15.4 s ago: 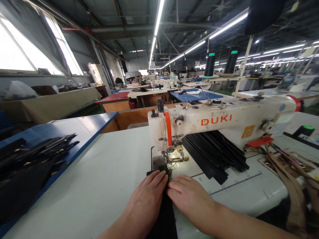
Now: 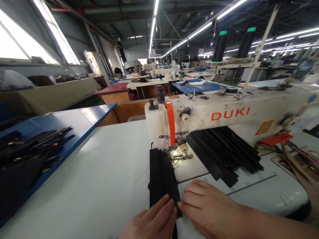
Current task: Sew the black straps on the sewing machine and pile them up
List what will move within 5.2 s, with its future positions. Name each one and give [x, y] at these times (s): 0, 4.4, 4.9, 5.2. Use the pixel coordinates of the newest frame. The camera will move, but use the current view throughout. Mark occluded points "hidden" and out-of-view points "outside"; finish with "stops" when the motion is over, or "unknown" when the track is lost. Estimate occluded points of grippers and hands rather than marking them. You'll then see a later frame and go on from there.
black fabric strap with zipper: [163, 187] [139, 189] stops

